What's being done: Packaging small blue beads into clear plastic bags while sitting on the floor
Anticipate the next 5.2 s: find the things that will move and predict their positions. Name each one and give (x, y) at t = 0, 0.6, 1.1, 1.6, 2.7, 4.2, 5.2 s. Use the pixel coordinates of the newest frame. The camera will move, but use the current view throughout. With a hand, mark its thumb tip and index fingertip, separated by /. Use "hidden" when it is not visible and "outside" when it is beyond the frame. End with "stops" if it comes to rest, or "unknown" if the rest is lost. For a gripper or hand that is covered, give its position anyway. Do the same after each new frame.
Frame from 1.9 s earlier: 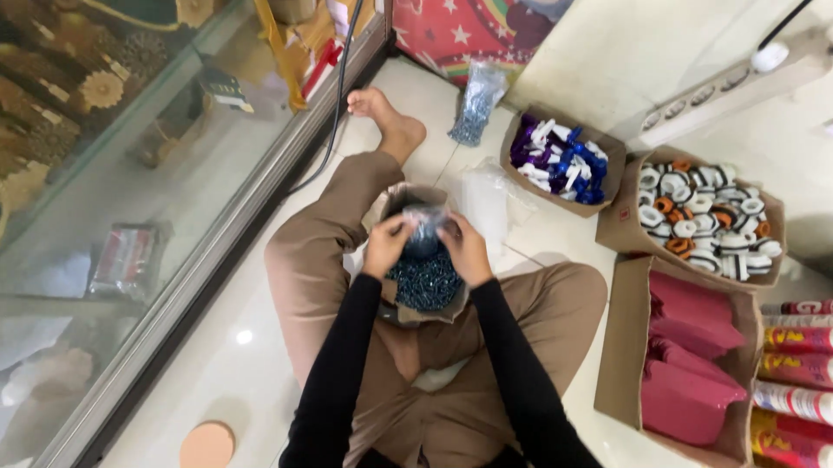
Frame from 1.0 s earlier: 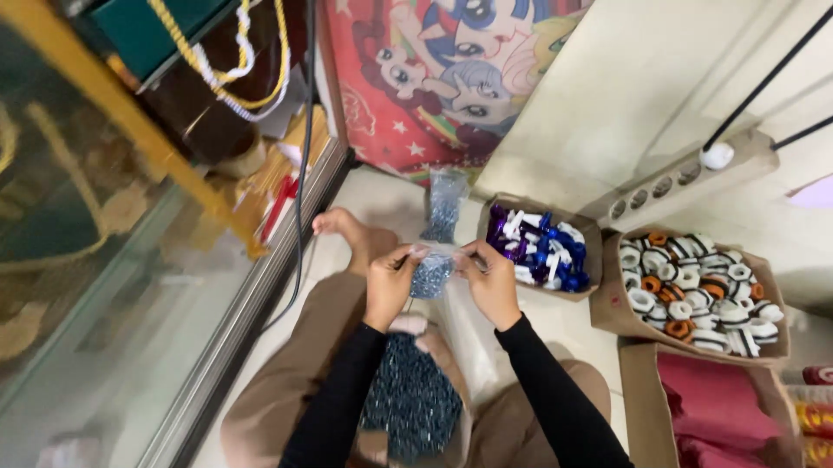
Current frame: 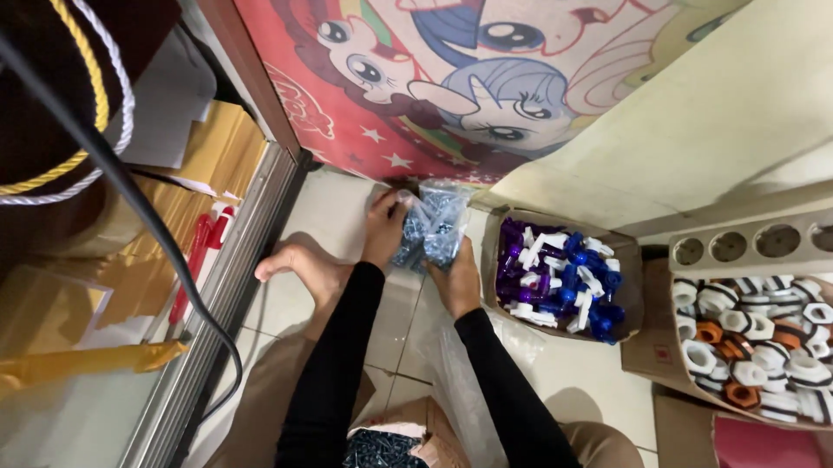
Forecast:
clear plastic bag filled with blue beads: (410, 234) (400, 220) stops
clear plastic bag with rolled rim: hidden (473, 375) (483, 378) (507, 420) outside outside outside
left hand: (408, 197)/(409, 196) (439, 303)/(429, 306) (369, 302)/(353, 302) (324, 306)/(293, 297) outside outside outside
right hand: (423, 261)/(451, 235) (492, 329)/(501, 309) (489, 358)/(497, 356) (533, 379)/(533, 369) outside outside outside

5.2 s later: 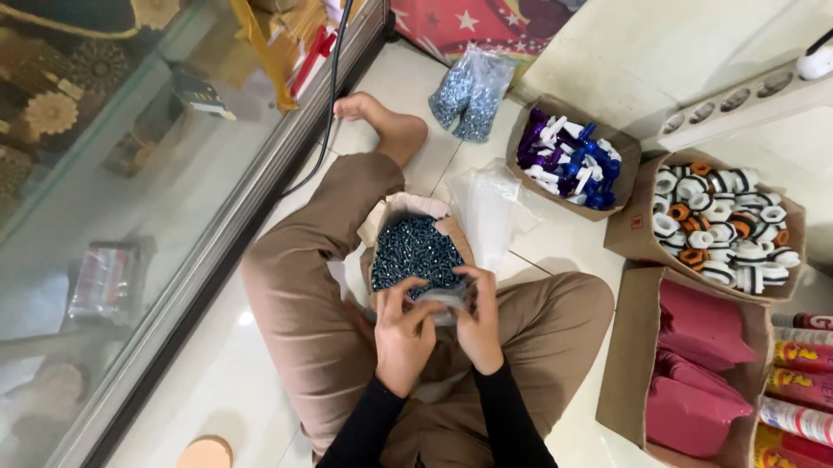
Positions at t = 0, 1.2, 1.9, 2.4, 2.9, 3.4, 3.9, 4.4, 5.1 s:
clear plastic bag with rolled rim: (437, 303) (393, 249) (379, 253) (385, 249) (384, 260) (408, 270) (414, 263) stops
left hand: (420, 310)/(441, 305) (383, 251)/(386, 233) (378, 240)/(380, 233) (376, 238)/(384, 229) (369, 240)/(396, 233) (399, 252)/(417, 253) (395, 251)/(410, 241) (397, 256)/(411, 246) (399, 265)/(414, 240)
right hand: (463, 309)/(455, 272) (433, 253)/(426, 223) (412, 296)/(403, 265) (408, 288)/(401, 277) (454, 279)/(448, 269) (412, 277)/(411, 258) (446, 273)/(435, 266) (423, 267)/(425, 229) (429, 263)/(420, 244)

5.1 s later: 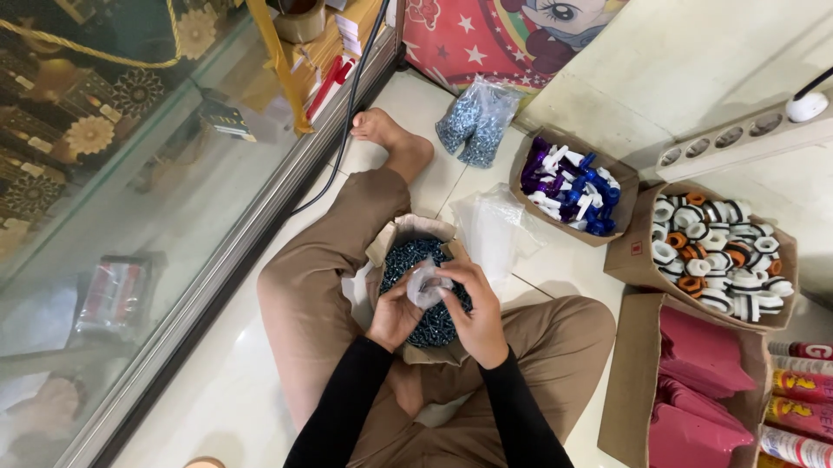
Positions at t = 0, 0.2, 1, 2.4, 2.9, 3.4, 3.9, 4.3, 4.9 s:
clear plastic bag with rolled rim: (426, 285) (431, 290) (415, 265) (404, 275) (424, 279) (419, 284) (424, 282) stops
left hand: (409, 285)/(424, 261) (415, 288)/(429, 263) (399, 267)/(406, 254) (384, 258)/(405, 250) (406, 274)/(419, 269) (412, 280)/(423, 269) stops
right hand: (446, 285)/(438, 267) (440, 282)/(428, 256) (438, 290)/(431, 279) (433, 305)/(428, 301) (444, 284)/(446, 277) (459, 283)/(454, 275) (443, 285)/(431, 273) (467, 281)/(465, 270) (456, 274)/(457, 261)

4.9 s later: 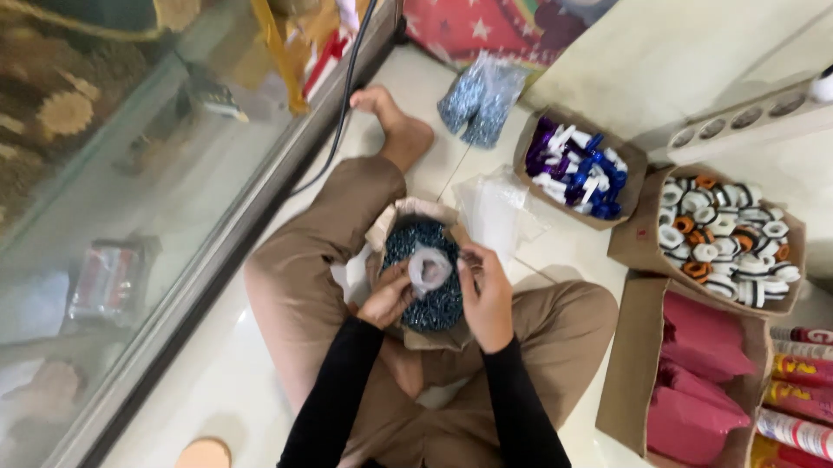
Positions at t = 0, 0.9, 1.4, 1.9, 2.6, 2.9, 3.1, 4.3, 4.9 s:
clear plastic bag with rolled rim: (428, 269) (422, 265) (420, 259) (422, 260) (418, 264) (422, 264) (421, 264) (402, 256) (407, 256)
left hand: (417, 266)/(426, 257) (411, 261)/(418, 248) (412, 262)/(416, 247) (411, 267)/(417, 248) (409, 268)/(417, 251) (409, 268)/(418, 250) (408, 267)/(418, 248) (401, 254)/(403, 243) (402, 257)/(410, 236)
right hand: (459, 264)/(461, 250) (416, 318)/(410, 302) (422, 309)/(421, 297) (468, 280)/(458, 271) (455, 259)/(451, 252) (438, 266)/(436, 256) (433, 269)/(437, 258) (422, 295)/(417, 274) (415, 314)/(407, 294)

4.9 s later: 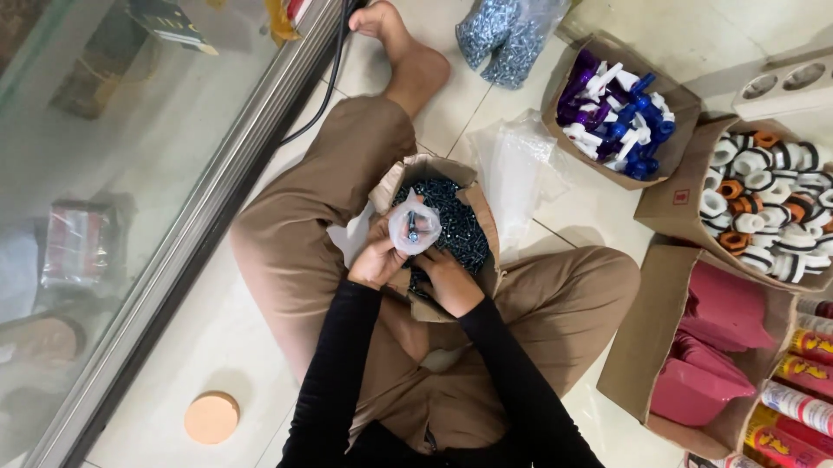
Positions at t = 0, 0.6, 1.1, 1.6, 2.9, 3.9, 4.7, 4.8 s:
clear plastic bag with rolled rim: (414, 226) (419, 220) (418, 220) (425, 233) (429, 237) (426, 239) (432, 236) (433, 237)
left hand: (408, 229)/(418, 203) (407, 229)/(415, 201) (403, 230)/(413, 213) (407, 240)/(423, 217) (412, 243)/(427, 214) stops
right hand: (421, 285)/(413, 263) (420, 275)/(415, 262) (462, 276)/(447, 268) (458, 251)/(449, 235) (469, 245)/(460, 229) (485, 253)/(475, 226) (465, 250)/(464, 218) (484, 245)/(478, 219)

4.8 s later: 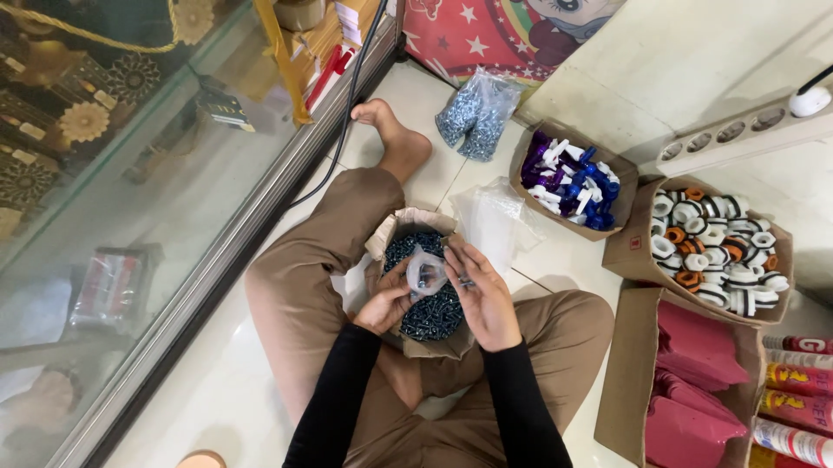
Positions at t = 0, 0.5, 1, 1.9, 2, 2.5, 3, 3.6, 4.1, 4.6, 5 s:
clear plastic bag with rolled rim: (426, 273) (426, 275) (426, 276) (395, 253) (399, 255) (386, 246) (401, 248) (401, 250) (417, 267) stops
left hand: (411, 281)/(419, 254) (416, 283)/(422, 257) (413, 280)/(421, 256) (385, 262)/(391, 246) (385, 266)/(390, 247) (372, 255)/(377, 231) (384, 257)/(390, 232) (385, 261)/(388, 237) (397, 276)/(409, 251) stops
right hand: (468, 267)/(462, 247) (453, 264)/(453, 238) (456, 260)/(457, 239) (422, 303)/(414, 278) (413, 318)/(406, 282) (411, 314)/(391, 283) (409, 309)/(396, 294) (447, 279)/(429, 274) (458, 265)/(444, 246) (466, 266)/(454, 266) (439, 268)/(430, 263)

